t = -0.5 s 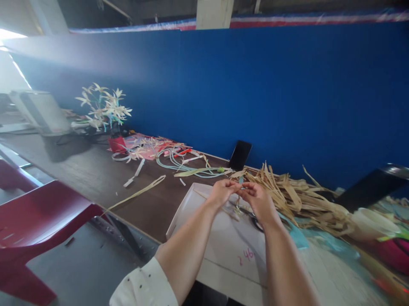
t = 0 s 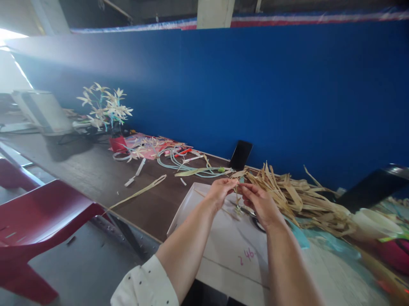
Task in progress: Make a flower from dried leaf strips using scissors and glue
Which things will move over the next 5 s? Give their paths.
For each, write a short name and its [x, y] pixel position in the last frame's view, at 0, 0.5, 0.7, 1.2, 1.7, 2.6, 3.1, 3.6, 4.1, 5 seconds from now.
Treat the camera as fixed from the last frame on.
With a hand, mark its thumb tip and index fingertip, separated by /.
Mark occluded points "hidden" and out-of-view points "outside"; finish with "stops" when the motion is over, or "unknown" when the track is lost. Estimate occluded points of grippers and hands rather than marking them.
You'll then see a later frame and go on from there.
left hand: [240, 180]/[238, 185] [236, 176]/[240, 179] [241, 182]/[240, 184] [242, 182]/[238, 187] [237, 180]/[235, 184] [240, 182]/[237, 185] [239, 182]/[237, 186] [243, 185]/[241, 186] [241, 183]/[238, 184] [248, 193]/[248, 195]
right hand: [241, 188]/[239, 186] [240, 191]/[240, 195] [240, 192]/[239, 196] [239, 192]/[238, 197] [240, 190]/[235, 193] [244, 186]/[239, 188] [238, 189]/[236, 193] [241, 189]/[241, 192] [243, 188]/[242, 186] [253, 184]/[251, 185]

